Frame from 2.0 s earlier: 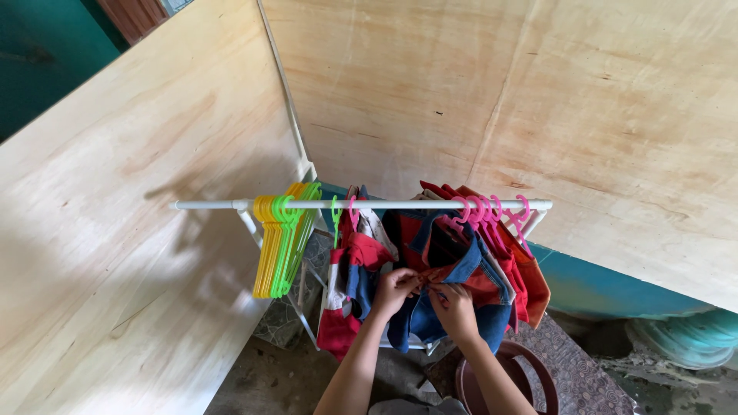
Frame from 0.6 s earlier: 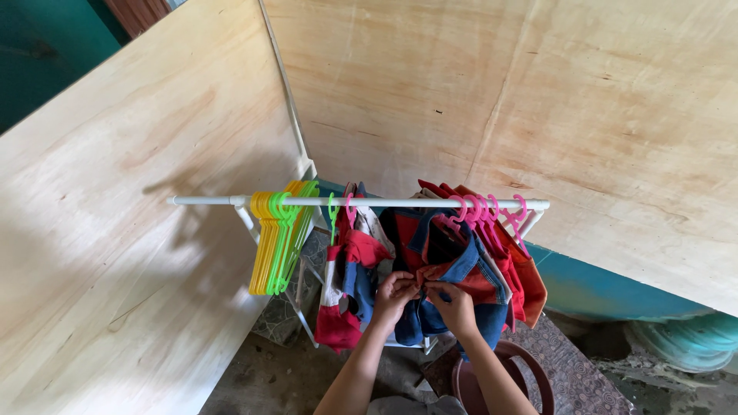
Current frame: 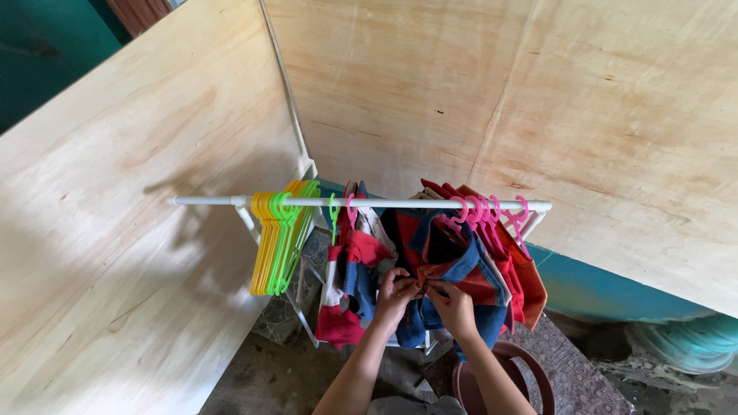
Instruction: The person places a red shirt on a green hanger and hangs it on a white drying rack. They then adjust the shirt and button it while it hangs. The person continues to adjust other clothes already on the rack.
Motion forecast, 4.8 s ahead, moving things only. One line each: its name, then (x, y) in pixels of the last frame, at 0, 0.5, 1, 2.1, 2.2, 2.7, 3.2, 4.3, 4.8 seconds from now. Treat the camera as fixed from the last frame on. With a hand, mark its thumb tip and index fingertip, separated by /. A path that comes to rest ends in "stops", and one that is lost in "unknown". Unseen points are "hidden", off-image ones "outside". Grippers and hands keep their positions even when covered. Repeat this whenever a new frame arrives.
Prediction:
left hand: (419, 283)/(408, 273) (420, 282)/(407, 275) (422, 284)/(409, 278) (422, 284)/(409, 279) (423, 284)/(411, 280) (421, 285)/(406, 278) (420, 281)/(404, 277) (418, 305)/(417, 300) (415, 305)/(417, 302)

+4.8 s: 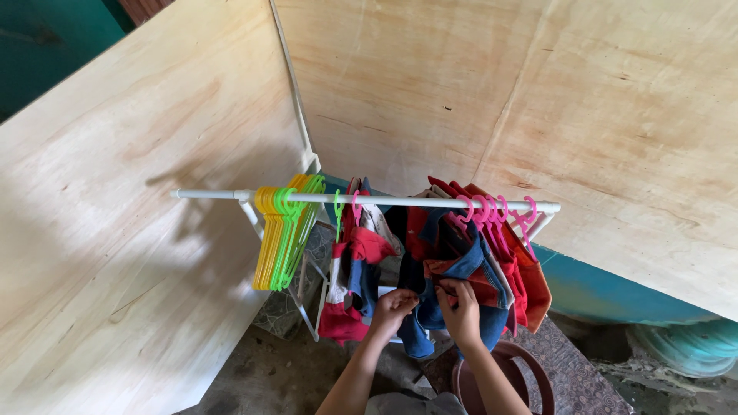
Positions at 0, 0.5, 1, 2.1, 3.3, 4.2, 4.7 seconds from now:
right hand: (438, 291)/(442, 282) (429, 309)/(430, 302) (428, 307)/(430, 302) (433, 305)/(433, 299) (432, 299)/(438, 280) (439, 292)/(441, 287) (441, 290)/(443, 285)

